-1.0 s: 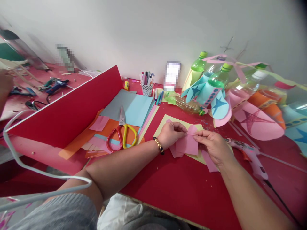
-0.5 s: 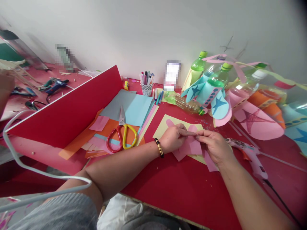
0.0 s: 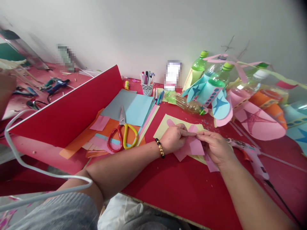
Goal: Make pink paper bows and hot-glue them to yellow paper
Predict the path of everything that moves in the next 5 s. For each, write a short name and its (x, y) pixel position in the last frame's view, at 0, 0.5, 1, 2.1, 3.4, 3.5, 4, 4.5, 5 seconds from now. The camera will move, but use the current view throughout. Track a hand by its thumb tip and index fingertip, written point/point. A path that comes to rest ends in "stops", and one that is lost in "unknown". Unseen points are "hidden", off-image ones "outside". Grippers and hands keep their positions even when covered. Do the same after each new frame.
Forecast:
left hand: (185, 136)/(197, 135) (186, 134)/(193, 133) (187, 136)/(193, 135) (189, 136)/(191, 135) (191, 132)/(188, 131) (191, 131)/(188, 131) (190, 132)/(187, 132) (189, 132)/(188, 132) (191, 135)/(190, 135)

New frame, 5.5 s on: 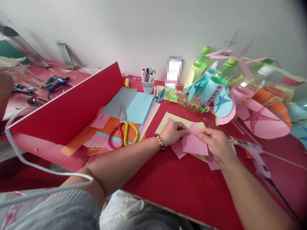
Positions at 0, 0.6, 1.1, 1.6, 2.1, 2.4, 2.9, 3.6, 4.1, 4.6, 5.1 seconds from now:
right hand: (196, 134)/(195, 136) (197, 133)/(196, 134) (195, 133)/(195, 135) (197, 132)/(195, 131) (197, 132)/(196, 129) (197, 133)/(197, 129) (197, 133)/(196, 130) (197, 135)/(194, 133) stops

